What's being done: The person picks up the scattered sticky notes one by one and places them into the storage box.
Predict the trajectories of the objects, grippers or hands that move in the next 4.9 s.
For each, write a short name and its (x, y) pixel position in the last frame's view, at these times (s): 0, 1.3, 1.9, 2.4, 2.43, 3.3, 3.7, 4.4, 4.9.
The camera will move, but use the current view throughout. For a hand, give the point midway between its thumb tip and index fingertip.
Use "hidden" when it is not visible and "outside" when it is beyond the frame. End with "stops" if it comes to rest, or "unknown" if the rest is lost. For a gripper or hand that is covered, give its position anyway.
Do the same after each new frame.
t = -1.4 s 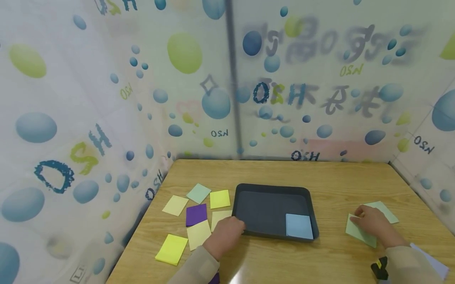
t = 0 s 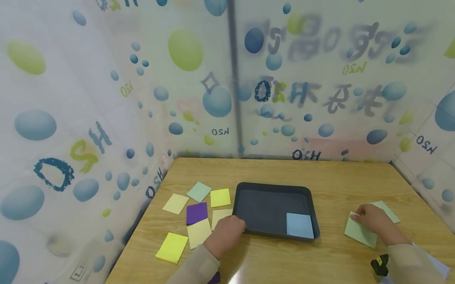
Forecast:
light green sticky note pad: (360, 230) (346, 214) (335, 206) (325, 202) (324, 202) (308, 198) (303, 199) (300, 200) (299, 202)
right hand: (350, 216) (340, 202) (329, 195) (319, 191) (318, 191) (301, 188) (296, 189) (291, 191) (291, 194)

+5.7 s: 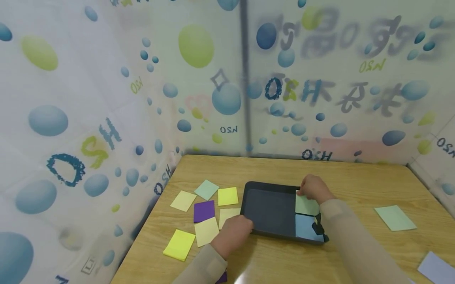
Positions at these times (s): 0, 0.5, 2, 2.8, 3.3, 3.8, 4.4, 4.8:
right hand: (297, 194) (297, 196) (298, 196) (301, 194) (305, 196) (314, 198) (330, 201) (342, 203)

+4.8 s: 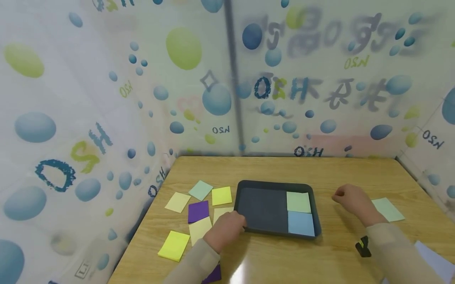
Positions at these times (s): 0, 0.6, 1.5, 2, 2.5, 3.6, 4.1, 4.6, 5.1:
light green sticky note pad: (387, 210) (387, 210) (387, 210) hidden hidden (375, 212) (368, 209) (355, 205) (345, 203)
right hand: (332, 198) (345, 202) (372, 204) unknown

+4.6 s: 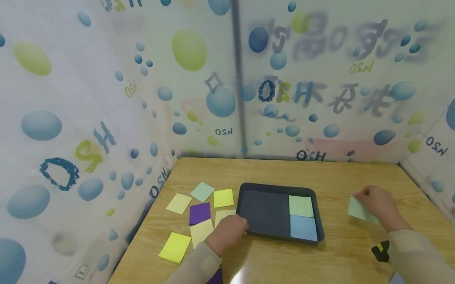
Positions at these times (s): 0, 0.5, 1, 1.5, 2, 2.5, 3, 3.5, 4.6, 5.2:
light green sticky note pad: (361, 210) (350, 207) (340, 204) (331, 203) (321, 202) (309, 202) (302, 205) stops
right hand: (355, 195) (343, 193) (332, 192) (323, 190) (311, 190) (300, 191) (293, 195) stops

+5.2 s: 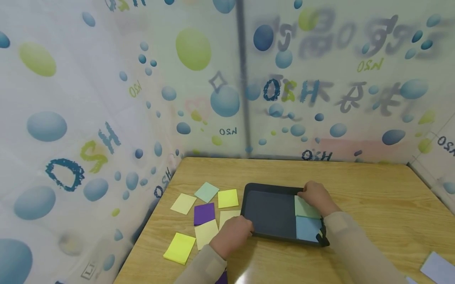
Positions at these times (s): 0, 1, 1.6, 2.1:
right hand: (299, 196) (309, 200) (318, 208) (332, 216)

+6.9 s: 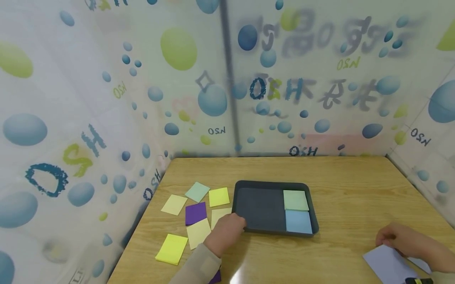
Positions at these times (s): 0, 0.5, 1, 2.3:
lavender square sticky note pad: hidden (379, 254) (370, 242) (326, 213)

